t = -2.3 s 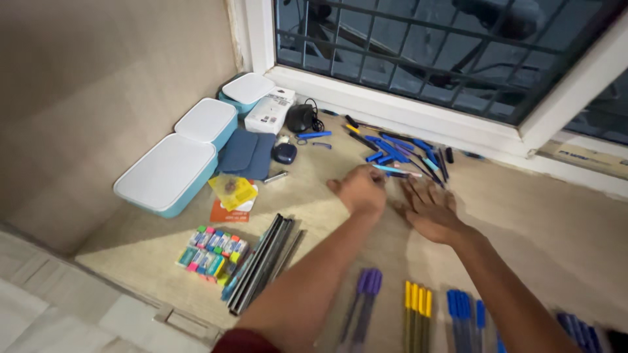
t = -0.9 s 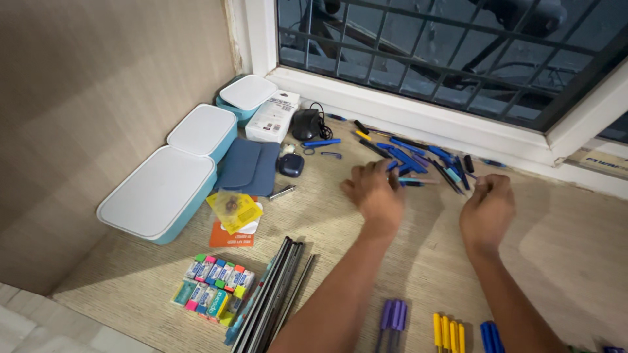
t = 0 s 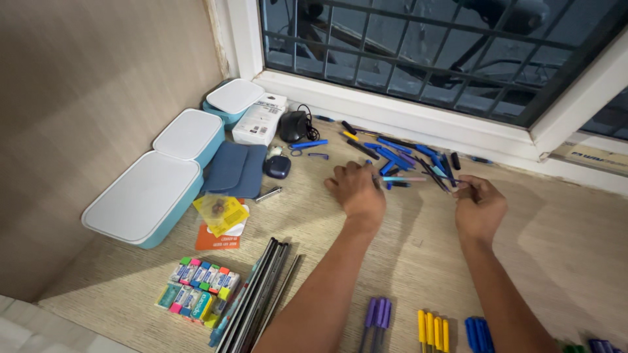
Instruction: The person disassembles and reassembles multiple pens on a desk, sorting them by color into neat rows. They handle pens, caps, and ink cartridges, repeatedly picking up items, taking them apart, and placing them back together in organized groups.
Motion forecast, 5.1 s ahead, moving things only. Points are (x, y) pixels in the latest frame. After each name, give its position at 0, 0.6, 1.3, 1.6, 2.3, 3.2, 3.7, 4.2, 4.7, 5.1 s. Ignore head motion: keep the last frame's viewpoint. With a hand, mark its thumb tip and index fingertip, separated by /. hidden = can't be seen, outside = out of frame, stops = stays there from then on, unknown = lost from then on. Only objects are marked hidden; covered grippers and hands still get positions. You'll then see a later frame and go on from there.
blue pen barrel: hidden hidden hidden hidden hidden (399, 149) (368, 184) (385, 185) (396, 196) (420, 203)
thin blue ink refill: hidden hidden hidden hidden hidden (460, 191) (433, 201) (433, 197) (429, 202) (450, 208)
left hand: (376, 180)/(374, 176) (399, 188)/(402, 160) (393, 159)/(372, 147) (397, 160)/(372, 150) (396, 166)/(380, 155) (392, 165)/(391, 157) (373, 185)/(369, 167) (388, 179)/(391, 185) (412, 189)/(409, 190) (425, 209)/(429, 198)
right hand: (464, 186)/(460, 178) (463, 181)/(461, 183) (460, 182)/(458, 182) (458, 184)/(458, 184) (456, 182)/(457, 182) (461, 186)/(463, 185) (446, 212)/(445, 201) (447, 207)/(445, 201) (442, 212)/(440, 204) (445, 211)/(441, 205)

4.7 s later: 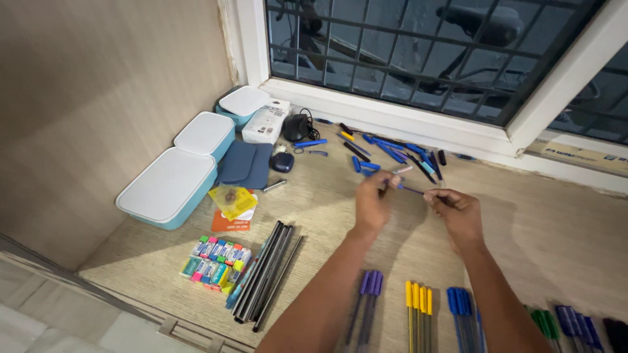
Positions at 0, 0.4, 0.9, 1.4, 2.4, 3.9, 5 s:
blue pen barrel: (387, 184) (407, 189) (410, 184) (381, 163) (366, 158) (385, 174) (407, 187)
thin blue ink refill: (417, 191) (435, 195) (434, 189) (394, 142) (367, 144) (407, 164) hidden
dark pen grip tip: (395, 178) (395, 178) (395, 178) (395, 178) (391, 181) (444, 178) (442, 186)
left hand: (400, 177)/(398, 179) (412, 195)/(415, 185) (410, 191)/(408, 181) (376, 161)/(387, 174) (364, 158)/(373, 157) (400, 169)/(400, 161) (407, 193)/(414, 182)
right hand: (428, 199)/(426, 193) (430, 198)/(428, 193) (429, 192)/(428, 184) (450, 192)/(450, 187) (399, 178)/(396, 172) (443, 185)/(447, 173) (440, 190)/(448, 179)

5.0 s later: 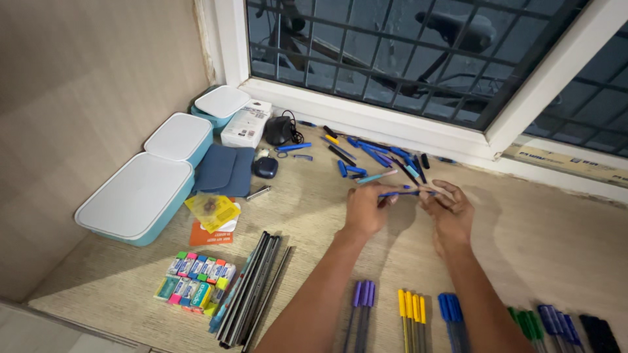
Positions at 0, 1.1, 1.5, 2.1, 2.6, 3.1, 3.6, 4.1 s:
blue pen barrel: (394, 193) (390, 196) (394, 195) (393, 195) (396, 195) (396, 196) (380, 181) (312, 163)
dark pen grip tip: (428, 192) (407, 195) (408, 195) (407, 196) (406, 196) (406, 196) (357, 175) (303, 153)
left hand: (395, 200)/(402, 189) (389, 200)/(398, 191) (387, 194)/(388, 191) (391, 195)/(390, 185) (390, 193)/(390, 187) (390, 197)/(391, 197) (385, 183)/(386, 177) (322, 167)/(322, 161)
right hand: (427, 196)/(433, 185) (412, 190)/(410, 202) (410, 198)/(407, 194) (413, 191)/(410, 207) (412, 192)/(408, 202) (411, 191)/(409, 204) (436, 183)/(421, 181) (399, 193)/(396, 191)

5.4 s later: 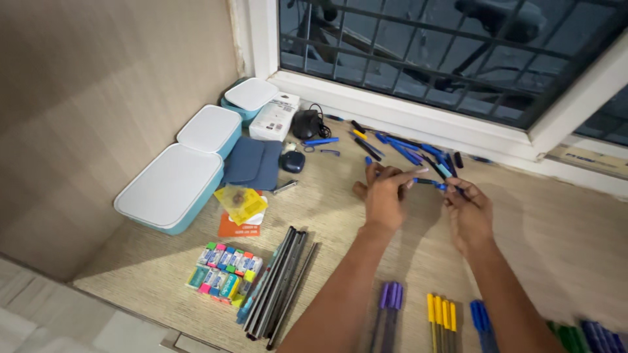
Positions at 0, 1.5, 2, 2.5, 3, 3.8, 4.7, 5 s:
blue pen barrel: (428, 182) (581, 337) outside outside outside hidden hidden hidden
black pen barrel: (367, 149) (367, 149) (367, 149) (367, 149) (367, 149) (367, 149) (382, 154) (367, 167)
left hand: (399, 193)/(422, 175) (564, 314)/(553, 300) (532, 341)/(531, 328) (519, 285)/(516, 281) (378, 212)/(382, 211) (370, 167)/(365, 153) (340, 161)/(327, 148) (331, 159)/(328, 153)
right hand: (452, 190)/(450, 181) (582, 294)/(581, 281) (551, 350)/(549, 324) (571, 311)/(563, 300) (452, 257)/(455, 232) (388, 168)/(388, 158) (367, 149)/(372, 146) (362, 176)/(359, 165)

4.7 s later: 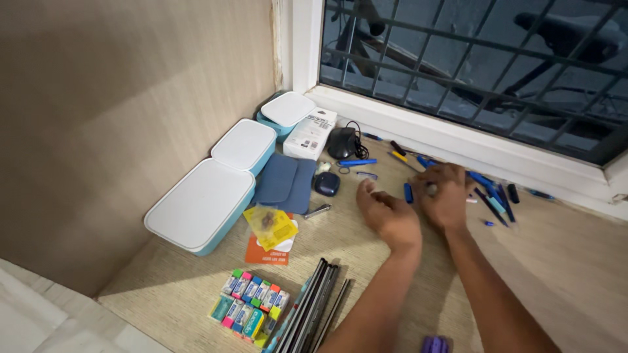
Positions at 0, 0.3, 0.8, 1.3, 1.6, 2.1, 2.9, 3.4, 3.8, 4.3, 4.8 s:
black pen barrel: (430, 187) (412, 202) (416, 181) (389, 176) (396, 174) (403, 181) (450, 204) (412, 175) (417, 176) (425, 183) (457, 191)
thin blue ink refill: hidden hidden hidden hidden hidden hidden hidden hidden hidden (513, 214) (539, 178)
dark teal pen grip tip: hidden hidden hidden (432, 183) (432, 183) (451, 195) (485, 219) (484, 227) (463, 220) stops
left hand: (384, 196)/(370, 180) (372, 191)/(369, 183) (421, 175)/(424, 175) (390, 173)/(396, 174) (400, 171)/(404, 171) (410, 171)/(411, 169) (451, 209)/(455, 200) (415, 182)/(416, 181) (422, 181)/(417, 183) (434, 184)/(430, 184) (466, 196)/(460, 193)
right hand: (414, 182)/(419, 179) (407, 213)/(403, 200) (429, 190)/(431, 185) (434, 210)/(427, 207) (447, 182)/(446, 173) (444, 185)/(433, 168) (482, 224)/(481, 213) (469, 226)/(469, 219) (532, 218)/(530, 213) (510, 217)/(523, 225) (534, 201)/(533, 194)

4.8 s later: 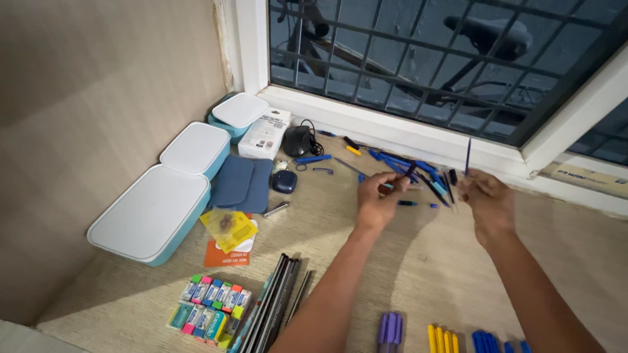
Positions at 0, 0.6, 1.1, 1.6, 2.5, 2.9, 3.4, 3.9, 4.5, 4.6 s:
black pen barrel: (402, 177) (408, 182) (401, 177) (396, 177) (405, 191) (413, 198) (416, 200) (414, 196) (417, 199) (417, 200)
thin blue ink refill: (468, 160) (447, 145) (417, 159) (423, 163) (427, 195) hidden hidden hidden hidden hidden
dark teal pen grip tip: (407, 203) (407, 203) (407, 203) (406, 208) (452, 200) (436, 203) (437, 206) (431, 200) stops
left hand: (407, 181)/(403, 179) (412, 184)/(410, 180) (405, 180)/(403, 174) (399, 175)/(402, 168) (395, 193)/(408, 185) (397, 201)/(418, 191) (410, 202)/(418, 194) (400, 200)/(412, 188) (409, 198)/(413, 191) (408, 199)/(412, 193)
right hand: (465, 180)/(465, 174) (426, 165)/(431, 159) (440, 192)/(440, 184) (417, 213)/(412, 205) (447, 202)/(443, 196) (438, 206)/(439, 197) (446, 196)/(437, 218) (437, 195)/(432, 205) stops

